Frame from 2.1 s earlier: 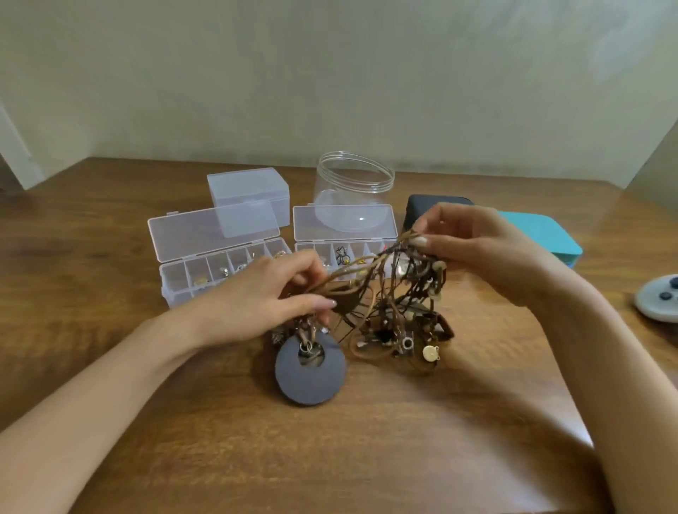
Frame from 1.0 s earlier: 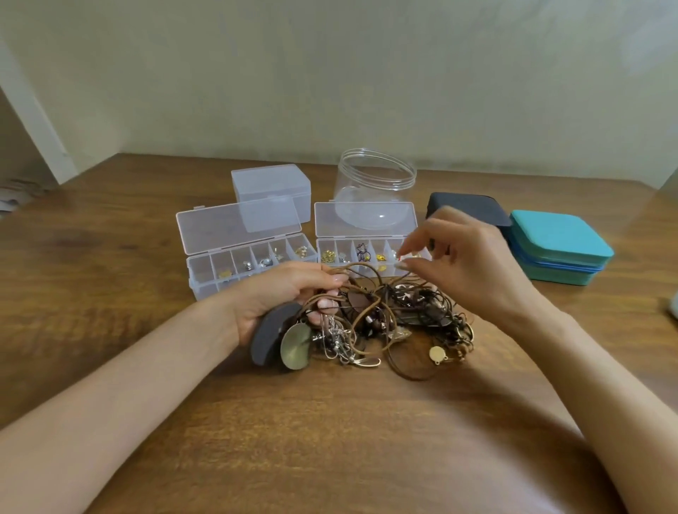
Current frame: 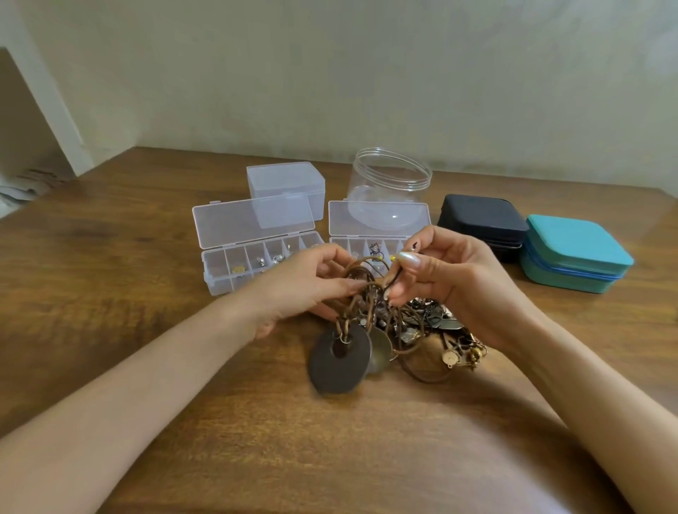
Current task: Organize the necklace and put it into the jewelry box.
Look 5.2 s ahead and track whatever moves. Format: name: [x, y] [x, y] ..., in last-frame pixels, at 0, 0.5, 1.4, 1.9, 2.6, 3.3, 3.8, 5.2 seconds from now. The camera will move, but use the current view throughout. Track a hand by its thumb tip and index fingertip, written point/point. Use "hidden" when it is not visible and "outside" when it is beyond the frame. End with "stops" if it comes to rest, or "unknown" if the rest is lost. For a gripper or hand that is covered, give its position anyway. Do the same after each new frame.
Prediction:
tangled bunch of cord necklaces with pendants: [390, 323] [391, 327] [381, 324] [381, 325] [375, 326] [390, 331] [403, 328] [386, 317]
left hand: [367, 286]/[365, 274] [350, 328]/[359, 312] [311, 281]/[331, 289] [319, 300]/[342, 306] [317, 273]/[338, 276] [376, 282]/[375, 280] [397, 323]/[393, 300] [366, 245]/[361, 236]
right hand: [402, 262]/[401, 262] [381, 289]/[382, 268] [416, 319]/[408, 311] [425, 293]/[406, 285] [421, 400]/[415, 389] [427, 305]/[421, 284] [444, 266]/[445, 263] [442, 241]/[447, 242]

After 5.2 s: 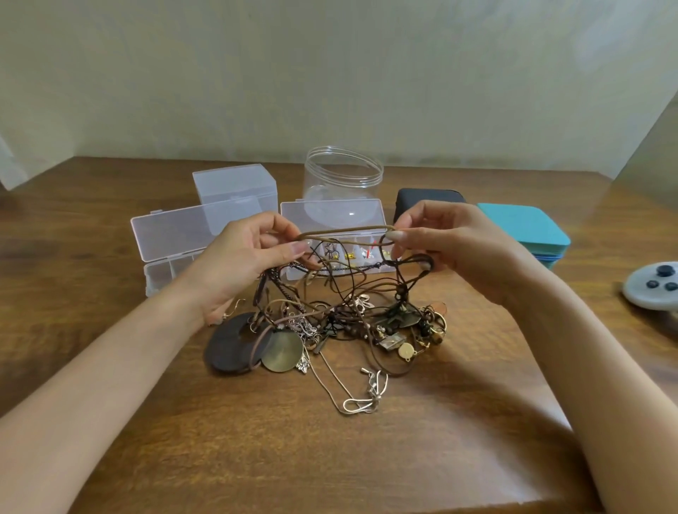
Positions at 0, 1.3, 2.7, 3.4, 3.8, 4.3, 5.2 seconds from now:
tangled bunch of cord necklaces with pendants: [339, 316] [312, 339] [344, 334] [362, 329] [363, 333] [374, 322] [343, 355]
left hand: [313, 245]/[308, 237] [269, 368]/[261, 322] [265, 349]/[262, 342] [334, 325]/[325, 295] [296, 238]/[287, 226] [283, 237]/[264, 251] [245, 350]/[259, 335]
right hand: [386, 236]/[392, 237] [322, 346]/[324, 322] [352, 273]/[359, 272] [406, 293]/[373, 264] [390, 280]/[384, 271] [203, 387]/[186, 367] [298, 330]/[270, 335]

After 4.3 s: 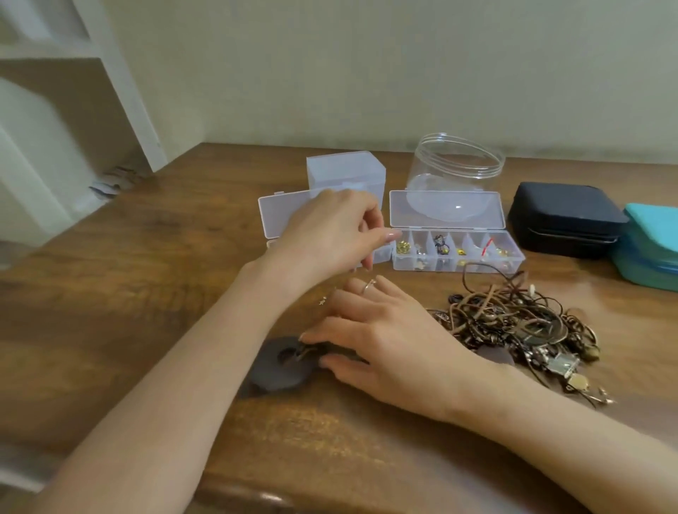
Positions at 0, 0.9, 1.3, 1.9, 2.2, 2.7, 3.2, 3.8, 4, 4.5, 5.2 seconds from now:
tangled bunch of cord necklaces with pendants: [493, 326] [450, 356] [469, 341] [469, 341] [465, 336] [468, 343] [473, 334] [452, 320] [456, 318] [456, 319] [458, 332]
left hand: [401, 226]/[383, 239] [357, 333]/[371, 322] [366, 292]/[338, 310] [453, 291]/[455, 258] [442, 381]/[467, 311] [399, 388]/[431, 317] [429, 318]/[435, 307] [409, 276]/[419, 262] [417, 275]/[422, 255] [429, 273]/[425, 242] [428, 379]/[435, 312]
right hand: [320, 362]/[305, 340] [409, 322]/[383, 323] [449, 286]/[433, 273] [554, 304]/[533, 293] [518, 341]/[491, 296] [534, 314]/[541, 298] [555, 260]/[537, 257] [537, 299]/[523, 286] [527, 260]/[521, 247] [454, 283]/[448, 255] [483, 345]/[478, 332]

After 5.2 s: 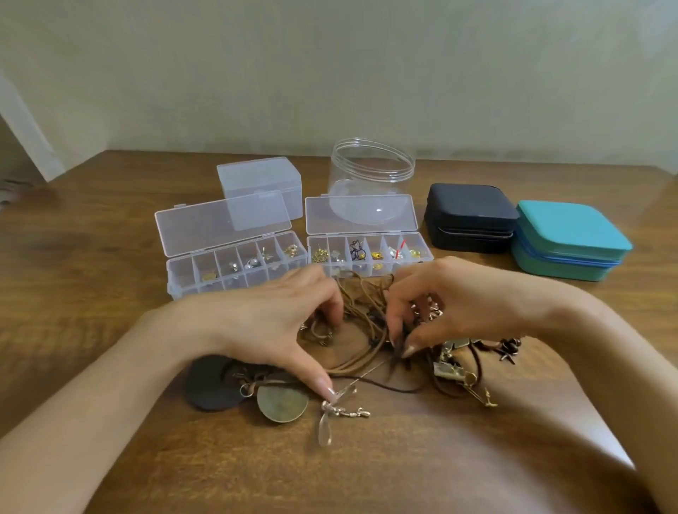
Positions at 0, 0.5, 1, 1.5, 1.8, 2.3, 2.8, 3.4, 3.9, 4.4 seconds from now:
tangled bunch of cord necklaces with pendants: [373, 339] [384, 325] [385, 325] [376, 349] [376, 342] [383, 338] [386, 338] [392, 346] [362, 343] [359, 339]
left hand: [340, 393]/[349, 321] [333, 354]/[326, 337] [321, 280]/[318, 269] [292, 337]/[283, 324] [278, 301]/[283, 303] [270, 336]/[271, 325] [281, 243]/[273, 244] [381, 349]/[393, 319] [346, 331]/[342, 323] [324, 312]/[330, 310]
right hand: [395, 350]/[388, 338] [395, 267]/[393, 262] [408, 226]/[408, 221] [370, 343]/[374, 334] [375, 298]/[368, 299] [390, 268]/[386, 267] [446, 275]/[435, 268] [400, 304]/[400, 297] [405, 279]/[395, 265] [453, 342]/[428, 327]

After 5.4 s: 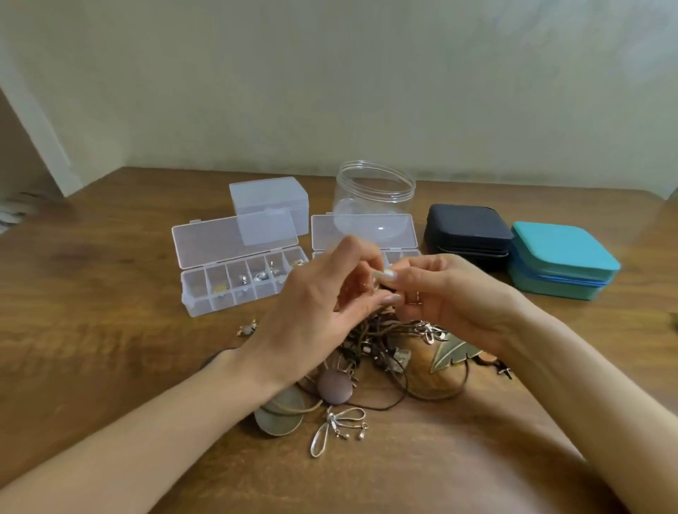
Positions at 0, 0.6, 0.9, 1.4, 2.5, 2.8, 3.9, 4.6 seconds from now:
tangled bunch of cord necklaces with pendants: [366, 355] [366, 355] [366, 355] [366, 355] [366, 355] [366, 355] [368, 355] [369, 333]
small dark jewelry piece: [377, 282] [214, 258] [217, 274] [217, 286] [221, 286] stops
left hand: [399, 303]/[382, 266] [227, 244]/[219, 245] [231, 267]/[226, 276] [260, 216]/[260, 209] [230, 288]/[195, 280] [248, 233]/[230, 225] [373, 337]/[387, 310] [369, 280]/[354, 256]
right hand: [382, 282]/[375, 291] [375, 273]/[371, 281] [390, 270]/[374, 270] [429, 226]/[422, 230] [433, 264]/[426, 259] [432, 263]/[424, 257] [460, 291]/[453, 290] [451, 262]/[452, 261]

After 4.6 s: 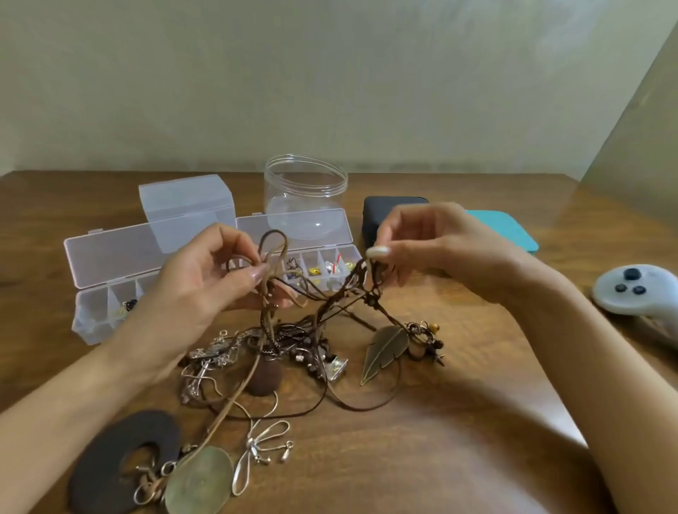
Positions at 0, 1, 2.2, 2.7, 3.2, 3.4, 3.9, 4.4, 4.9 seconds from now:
tangled bunch of cord necklaces with pendants: [302, 339] [317, 358] [318, 374] [322, 360] [310, 370] [314, 368] [315, 365] [314, 362] [307, 357]
left hand: [283, 286]/[267, 261] [260, 285]/[276, 279] [299, 360]/[299, 333] [245, 343]/[249, 322] [276, 309]/[269, 283] [263, 299]/[264, 274] [262, 276]/[260, 262] [292, 296]/[289, 283] [234, 228]/[233, 253]
right hand: [373, 259]/[376, 257] [353, 304]/[351, 299] [332, 347]/[311, 331] [354, 285]/[358, 284] [286, 298]/[267, 289] [310, 323]/[282, 303] [307, 283]/[304, 289] [324, 258]/[320, 265] [347, 234]/[336, 214]

